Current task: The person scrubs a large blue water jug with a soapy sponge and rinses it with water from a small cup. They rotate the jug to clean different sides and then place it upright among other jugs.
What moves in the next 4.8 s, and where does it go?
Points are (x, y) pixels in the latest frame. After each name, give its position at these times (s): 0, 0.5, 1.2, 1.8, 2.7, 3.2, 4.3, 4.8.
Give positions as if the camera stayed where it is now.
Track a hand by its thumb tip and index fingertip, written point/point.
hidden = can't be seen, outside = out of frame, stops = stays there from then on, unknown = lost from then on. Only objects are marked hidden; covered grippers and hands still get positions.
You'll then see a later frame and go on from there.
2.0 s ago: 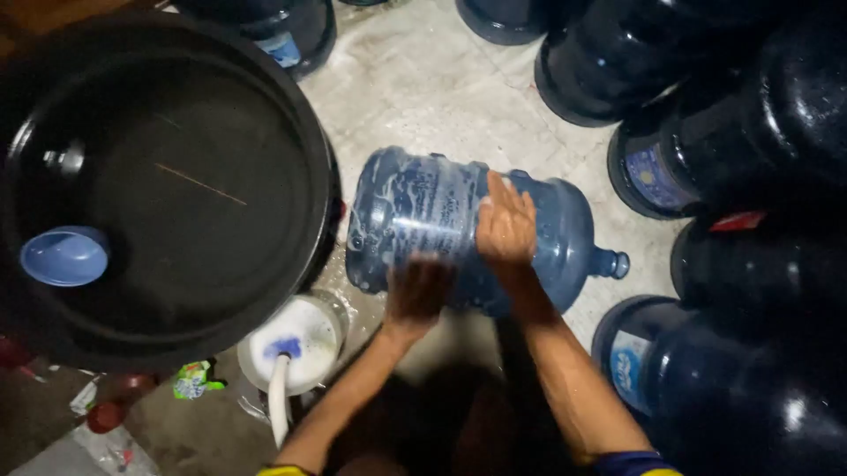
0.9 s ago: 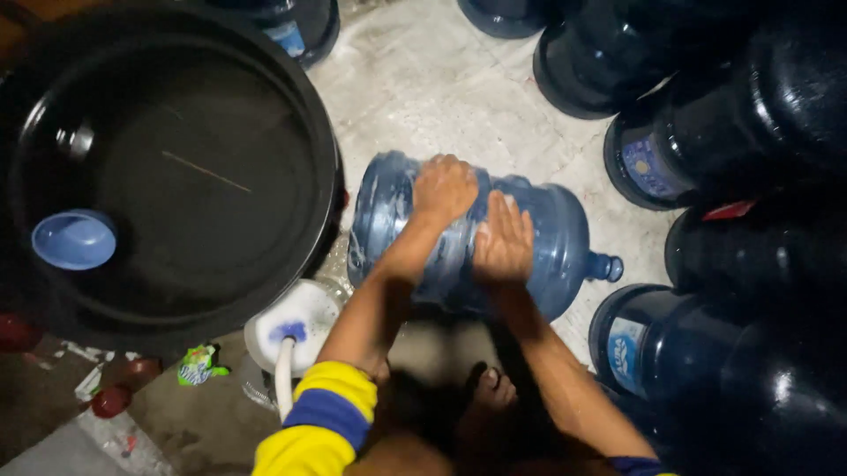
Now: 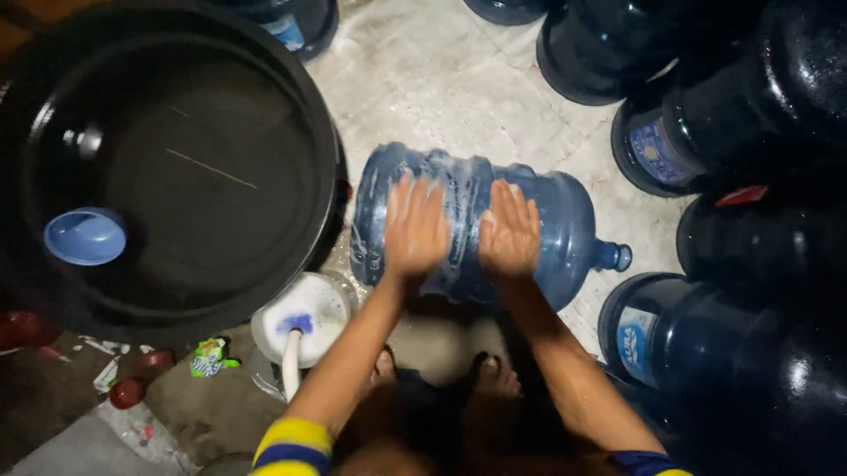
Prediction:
small blue plastic cup: (85, 237) (85, 237) (85, 237) (85, 237) (85, 237) (129, 222) (285, 140) (241, 198)
left hand: (441, 207)/(442, 186) (435, 189)/(421, 163) (466, 233)/(465, 209) (404, 288)/(419, 283) (125, 260)/(158, 269) (139, 247)/(99, 257) (282, 174)/(243, 150) (256, 220)/(255, 209)
right hand: (485, 214)/(494, 184) (487, 212)/(496, 184) (487, 210)/(496, 182) (489, 207)/(497, 180) (467, 224)/(502, 178) (444, 248)/(497, 172) (505, 187)/(520, 163) (463, 213)/(486, 175)

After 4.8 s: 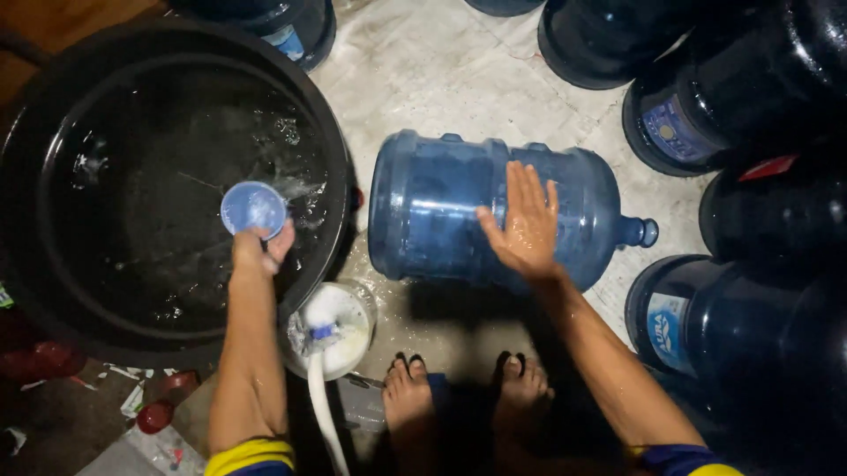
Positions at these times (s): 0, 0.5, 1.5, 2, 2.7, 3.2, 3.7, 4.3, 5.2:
large blue water jug: (496, 213) (495, 209) (494, 203) (495, 201) (501, 202) (499, 196) (496, 188) stops
small blue plastic cup: (253, 212) (464, 124) (195, 277) stops
small soapy gray sponge: hidden hidden hidden (295, 351) (332, 330) (392, 243) (435, 222) (430, 171) (470, 211)
left hand: (269, 233)/(265, 222) (452, 150)/(440, 109) (318, 339)/(277, 310) (298, 351)/(291, 341) (327, 335)/(327, 319) (401, 251)/(391, 235) (449, 239)/(441, 220) (442, 204)/(441, 182) (467, 231)/(476, 209)
right hand: (483, 209)/(504, 168) (479, 166)/(443, 161) (473, 191)/(481, 157) (477, 188)/(482, 157) (485, 182)/(483, 154) (468, 171)/(481, 147) (468, 162)/(481, 139) (470, 160)/(481, 136) (481, 152)/(485, 132)

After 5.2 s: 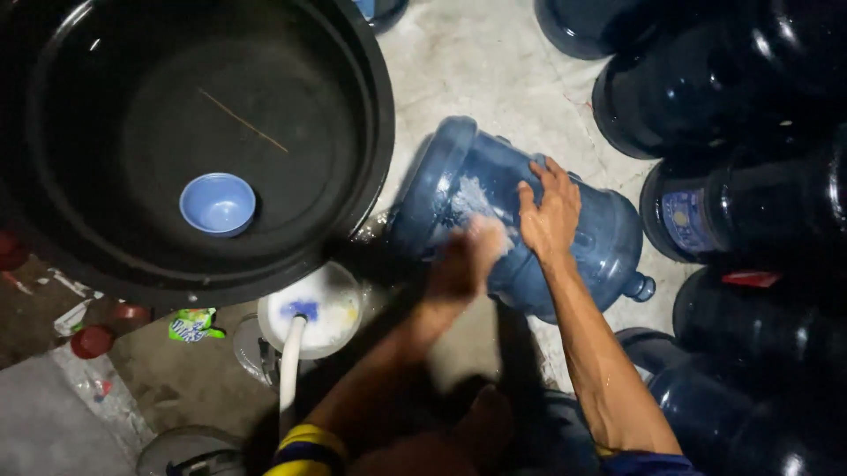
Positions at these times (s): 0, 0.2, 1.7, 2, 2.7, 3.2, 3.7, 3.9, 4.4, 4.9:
large blue water jug: (519, 222) (517, 221) (510, 237) (511, 234) (509, 248) (515, 244) (514, 238) stops
left hand: (481, 253)/(498, 235) (481, 259)/(500, 232) (547, 194)/(533, 180) (510, 231)/(523, 213) (482, 169)/(468, 174) (503, 170)/(487, 171) (519, 183)/(510, 172) (503, 246)/(516, 226) (501, 255)/(511, 236) (498, 226)/(497, 215)
right hand: (523, 184)/(532, 166) (532, 179)/(533, 165) (543, 222)/(551, 195) (542, 230)/(554, 202) (541, 238)/(551, 211) (545, 235)/(556, 207) (544, 223)/(554, 197) stops

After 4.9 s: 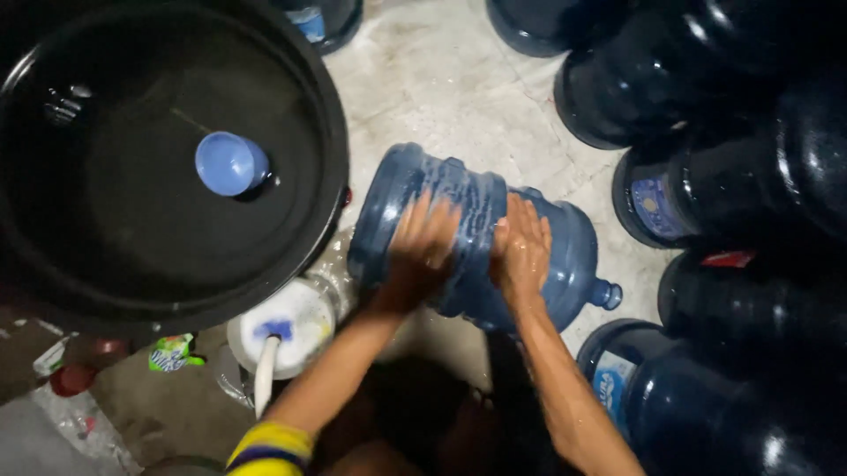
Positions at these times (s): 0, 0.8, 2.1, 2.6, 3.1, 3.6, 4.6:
large blue water jug: (475, 241) (477, 245) (477, 246) (475, 249) (475, 246) (479, 249) (468, 274)
left hand: (456, 233)/(454, 222) (479, 252)/(483, 232) (468, 204)/(462, 183) (453, 240)/(456, 208) (487, 254)/(492, 230) (516, 240)/(511, 226) (409, 230)/(402, 199)
right hand: (504, 224)/(512, 199) (509, 220)/(511, 197) (507, 224)/(515, 199) (505, 224)/(513, 200) (503, 230)/(509, 206) (521, 233)/(524, 210) (604, 280)/(625, 304)

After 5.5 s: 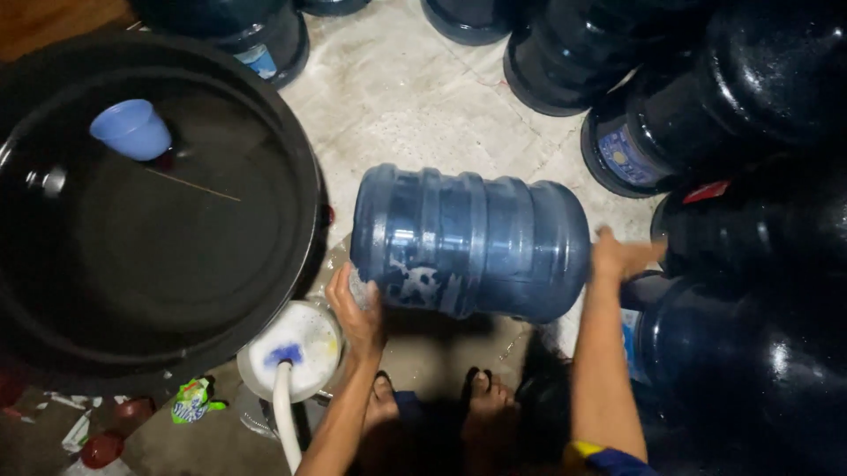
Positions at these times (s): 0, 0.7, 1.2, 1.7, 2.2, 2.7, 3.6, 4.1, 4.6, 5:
large blue water jug: (470, 246) (472, 241) (473, 244) (481, 249) (479, 246) (477, 242) (472, 269) (470, 259) stops
small soapy gray sponge: (357, 287) hidden hidden hidden (382, 188) (392, 175) (362, 282) hidden hidden hidden
left hand: (377, 287)/(352, 266) (452, 190)/(447, 186) (450, 186)/(442, 181) (402, 204)/(391, 185) (392, 201)/(375, 190) (406, 184)/(386, 170) (389, 266)/(356, 245) (388, 296)/(347, 279) (387, 228)/(377, 217) (423, 231)/(412, 206)
right hand: (591, 226)/(621, 235) (481, 216)/(481, 188) (481, 221)/(483, 192) (472, 228)/(487, 195) (470, 230)/(484, 195) (470, 225)/(485, 189) (593, 264)/(582, 267) (588, 232)/(607, 243) (451, 229)/(443, 208) (459, 227)/(453, 200)

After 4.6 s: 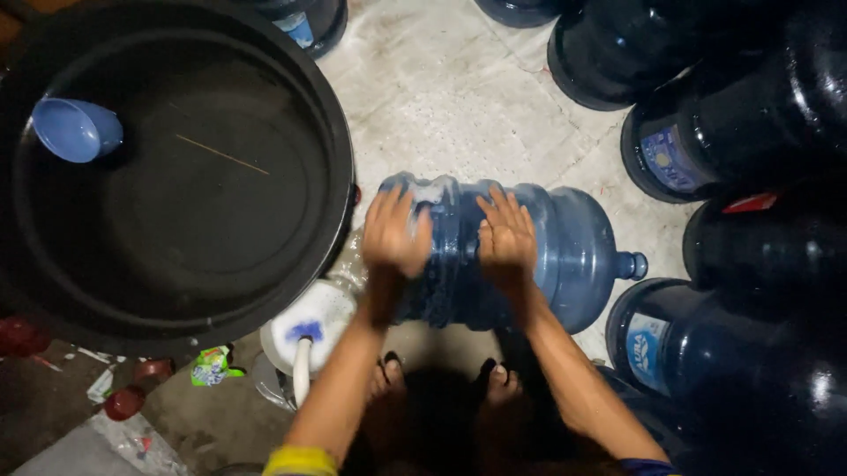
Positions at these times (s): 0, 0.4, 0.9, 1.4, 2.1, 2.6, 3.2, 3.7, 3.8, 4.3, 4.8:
large blue water jug: (492, 255) (497, 254) (496, 243) (496, 238) (500, 242) (502, 248) (500, 239) (499, 239) (501, 233) (486, 234) (468, 233)
small soapy gray sponge: hidden hidden hidden hidden (474, 216) (502, 198) hidden hidden hidden hidden hidden
left hand: (420, 212)/(411, 200) (460, 220)/(451, 193) (465, 233)/(471, 212) (473, 239)/(467, 225) (481, 212)/(478, 190) (513, 176)/(505, 182) (542, 197)/(526, 197) (524, 220)/(519, 197) (499, 261)/(500, 240) (277, 279)/(276, 279) (140, 159)/(80, 157)
right hand: (485, 220)/(479, 196) (494, 218)/(490, 189) (496, 220)/(495, 189) (489, 200)/(490, 176) (536, 204)/(538, 183) (559, 220)/(562, 202) (559, 190)/(558, 180) (557, 191)/(556, 181) (556, 185)/(556, 176) (488, 208)/(495, 183) (454, 225)/(468, 189)

